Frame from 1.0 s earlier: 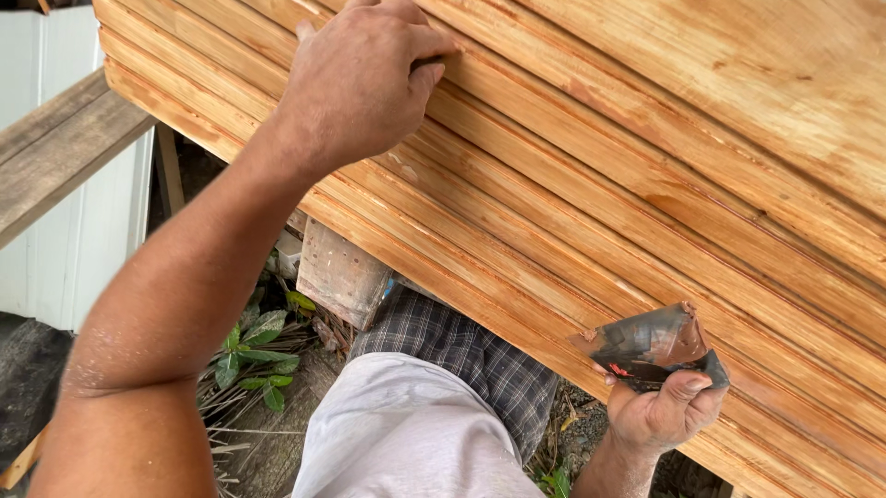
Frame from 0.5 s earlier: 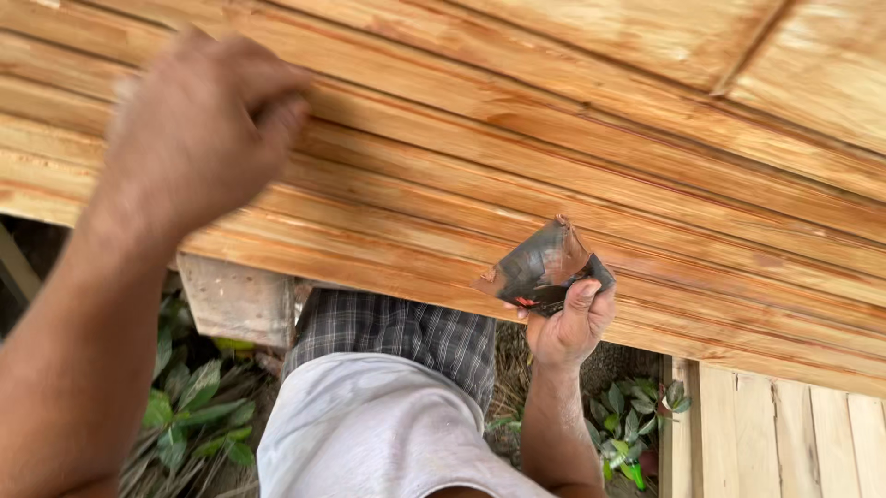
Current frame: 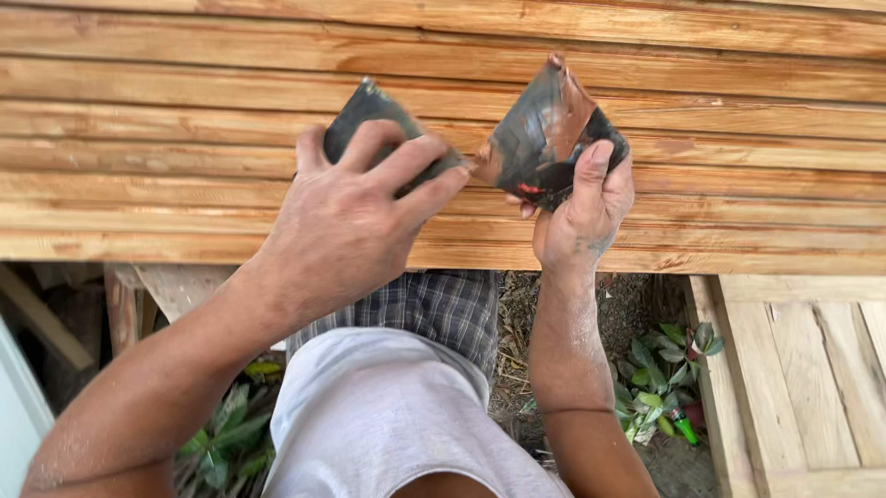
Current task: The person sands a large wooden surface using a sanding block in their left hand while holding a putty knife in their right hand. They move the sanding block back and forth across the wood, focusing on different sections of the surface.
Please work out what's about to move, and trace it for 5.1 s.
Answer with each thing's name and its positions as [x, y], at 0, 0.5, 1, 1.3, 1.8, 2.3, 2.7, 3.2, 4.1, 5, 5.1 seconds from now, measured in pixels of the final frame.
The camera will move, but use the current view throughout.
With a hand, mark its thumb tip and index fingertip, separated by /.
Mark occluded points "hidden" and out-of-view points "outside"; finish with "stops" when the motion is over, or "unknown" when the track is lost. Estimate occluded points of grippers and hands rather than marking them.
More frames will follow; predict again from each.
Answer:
dark gray flat scraper blade: [388, 136] [454, 176] [393, 58] [391, 52] [350, 31] [360, 72] [489, 44] [544, 48] [439, 39] [579, 97] [598, 80]
putty knife smeared with brown filler: [550, 138] [719, 102] [666, 171] [623, 182] [634, 176] [666, 175] [698, 164] [707, 188] [694, 173] [787, 186] [800, 183]
left hand: [415, 207]/[455, 168] [476, 182]/[493, 128] [466, 86]/[463, 50] [447, 90]/[460, 46] [409, 77]/[421, 40] [466, 57]/[456, 35] [546, 70]/[546, 30] [589, 94]/[604, 52] [501, 87]/[513, 50] [657, 53]/[636, 42] [664, 71]/[649, 49]
right hand: [605, 148]/[576, 133] [808, 97]/[746, 81] [730, 165]/[689, 152] [678, 175]/[649, 168] [682, 173]/[650, 159] [719, 174]/[677, 154] [756, 158]/[717, 150] [764, 187]/[735, 176] [747, 174]/[709, 160] [843, 180]/[803, 169] [857, 178]/[809, 162]

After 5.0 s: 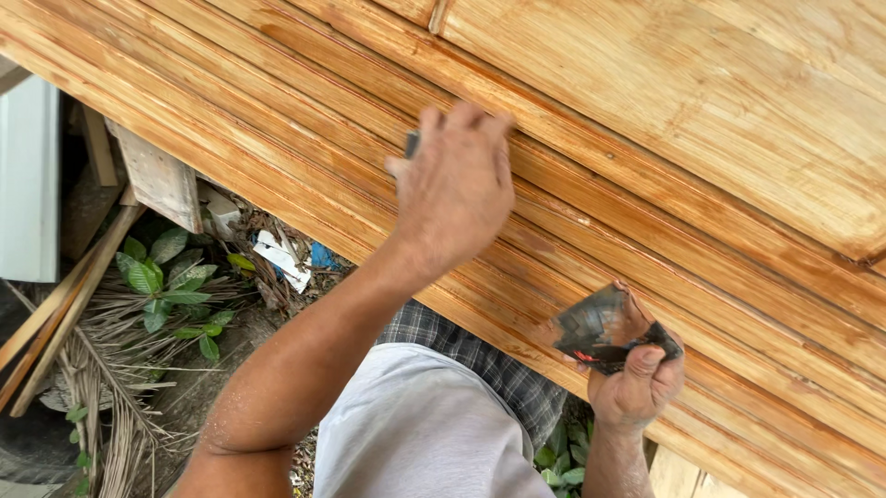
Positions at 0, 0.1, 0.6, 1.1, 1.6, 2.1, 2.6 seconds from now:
dark gray flat scraper blade: [418, 142] [430, 135] [348, 57] [394, 61] [500, 137] [463, 106] [474, 102]
putty knife smeared with brown filler: [611, 329] [619, 333] [571, 289] [590, 307] [624, 336] [607, 330] [593, 312]
left hand: [499, 138]/[505, 121] [492, 156]/[501, 132] [395, 113]/[413, 90] [443, 120]/[462, 92] [528, 189]/[560, 161] [495, 165]/[520, 142] [498, 165]/[524, 135]
right hand: [650, 351]/[637, 323] [659, 355]/[642, 319] [607, 312]/[600, 286] [625, 337]/[619, 312] [660, 361]/[650, 330] [641, 352]/[636, 318] [626, 338]/[624, 306]

